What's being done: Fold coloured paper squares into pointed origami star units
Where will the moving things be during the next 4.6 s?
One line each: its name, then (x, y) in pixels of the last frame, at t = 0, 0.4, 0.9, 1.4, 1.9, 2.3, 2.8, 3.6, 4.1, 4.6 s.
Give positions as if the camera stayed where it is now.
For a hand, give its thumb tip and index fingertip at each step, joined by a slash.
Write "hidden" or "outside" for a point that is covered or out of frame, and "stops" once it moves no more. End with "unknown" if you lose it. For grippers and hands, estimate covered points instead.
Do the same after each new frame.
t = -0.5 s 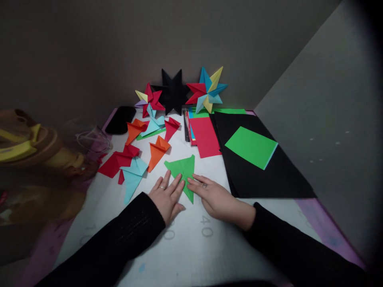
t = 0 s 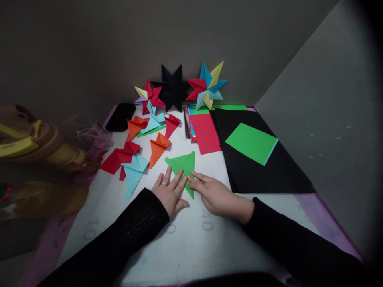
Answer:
left hand: (186, 203)/(186, 177) (188, 204)/(188, 177) (189, 203)/(188, 177) (190, 203)/(188, 177) (189, 195)/(188, 177) (189, 188)/(188, 177) (183, 176)/(186, 171) (174, 195)/(184, 184) (168, 171)/(170, 160) (184, 190)/(188, 186)
right hand: (203, 194)/(186, 182) (200, 196)/(186, 188) (204, 199)/(188, 193) (201, 204)/(188, 203) (202, 207)/(191, 206) (203, 206)/(192, 203) (203, 206)/(193, 205) (200, 213)/(193, 210) (201, 211)/(194, 211) (202, 180)/(205, 172)

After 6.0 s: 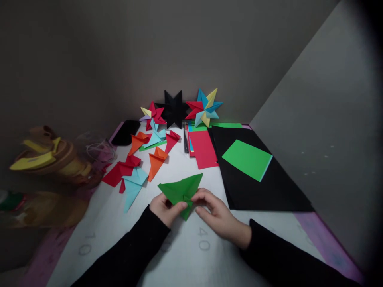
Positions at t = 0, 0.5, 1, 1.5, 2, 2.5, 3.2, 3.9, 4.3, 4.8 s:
green folded paper star unit: (183, 192) (193, 232) (198, 231) (196, 234) (171, 193) (172, 190) (162, 181) (203, 176) (205, 176) (214, 177)
left hand: (187, 203)/(184, 197) (185, 224)/(186, 217) (184, 221)/(189, 220) (188, 224)/(191, 219) (183, 196)/(183, 196) (191, 202)/(188, 199) (184, 195)/(179, 199) (198, 210)/(192, 213) (196, 212)/(194, 220) (196, 213)/(197, 218)
right hand: (198, 209)/(193, 202) (204, 232)/(196, 209) (196, 225)/(191, 213) (199, 220)/(192, 205) (199, 210)/(192, 205) (195, 207)/(198, 203) (192, 215)/(195, 219) (205, 194)/(207, 201) (192, 205)/(195, 205) (198, 196)/(204, 202)

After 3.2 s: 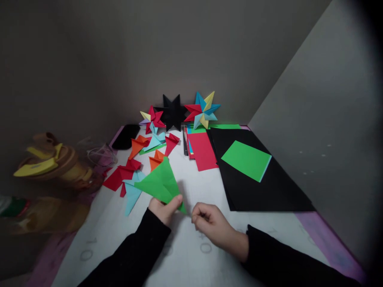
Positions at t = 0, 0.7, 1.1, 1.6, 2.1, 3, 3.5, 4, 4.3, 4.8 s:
green folded paper star unit: (162, 184) (202, 179) (204, 178) (213, 179) (206, 180) (208, 175) (169, 162) (173, 168) (173, 169) (165, 177)
left hand: (184, 198)/(179, 202) (198, 212)/(192, 216) (197, 214)/(194, 223) (196, 215)/(197, 220) (198, 212)/(194, 218) (190, 214)/(190, 220) (164, 181)/(161, 170) (168, 183)/(166, 176) (168, 184)/(167, 181) (169, 186)/(170, 183)
right hand: (192, 217)/(195, 222) (204, 196)/(207, 203) (191, 208)/(195, 208) (198, 199)/(204, 205) (193, 206)/(195, 211) (193, 197)/(195, 201) (167, 182)/(166, 184) (174, 180)/(173, 184) (178, 177)/(179, 184) (179, 183)/(170, 173)

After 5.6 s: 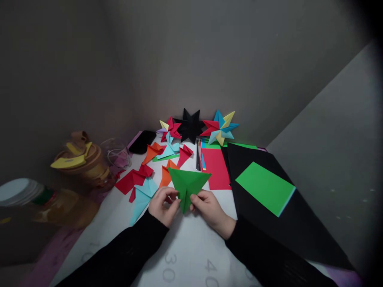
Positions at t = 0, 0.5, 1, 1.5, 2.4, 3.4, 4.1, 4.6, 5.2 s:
green folded paper star unit: (187, 184) (194, 179) (192, 180) (192, 175) (200, 179) (198, 171) (193, 170) stops
left hand: (178, 199)/(177, 195) (182, 202)/(184, 201) (187, 206)/(181, 203) (191, 208)/(188, 211) (181, 200)/(183, 202) (191, 206)/(191, 211) (187, 202)/(185, 205) (185, 200)/(185, 205) (184, 202)/(184, 207)
right hand: (190, 195)/(191, 208) (192, 192)/(190, 203) (186, 198)/(188, 203) (188, 195)/(190, 198) (188, 200)/(187, 199) (189, 197)/(191, 200) (186, 196)/(190, 201) (187, 197)/(189, 202) (186, 199)/(188, 205)

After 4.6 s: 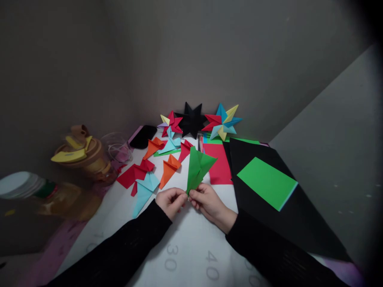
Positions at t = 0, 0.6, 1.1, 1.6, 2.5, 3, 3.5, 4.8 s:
green folded paper star unit: (199, 167) (196, 167) (194, 167) (200, 165) (194, 168) (195, 171) (199, 177) (192, 179)
left hand: (186, 194)/(186, 199) (185, 196)/(185, 201) (187, 198)/(187, 204) (191, 201)/(191, 206) (184, 193)/(184, 191) (185, 194)/(184, 198) (184, 197)/(182, 203) (182, 191)/(180, 198)
right hand: (188, 191)/(190, 196) (187, 193)/(189, 199) (188, 192)/(191, 195) (192, 187)/(196, 191) (186, 195)/(188, 197) (185, 198)/(188, 204) (187, 196)/(189, 192) (185, 197)/(183, 193)

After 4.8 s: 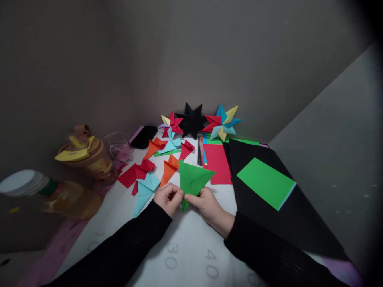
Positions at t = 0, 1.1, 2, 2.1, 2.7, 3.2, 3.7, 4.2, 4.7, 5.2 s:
green folded paper star unit: (193, 179) (202, 172) (201, 174) (202, 174) (201, 171) (182, 182) (183, 185) (169, 200) (196, 208) (190, 192)
left hand: (182, 190)/(180, 197) (186, 197)/(185, 203) (187, 199)/(183, 208) (187, 199)/(182, 208) (184, 194)/(182, 197) (185, 192)/(183, 189) (167, 177)/(164, 180) (154, 166)/(173, 175) (184, 198)/(186, 188) (178, 188)/(180, 184)
right hand: (185, 196)/(184, 193) (191, 186)/(195, 188) (190, 189)/(193, 188) (190, 188)/(193, 187) (193, 186)/(192, 184) (184, 198)/(181, 197) (186, 200)/(186, 200) (189, 203)/(188, 200) (201, 185)/(197, 170) (198, 190)/(192, 189)

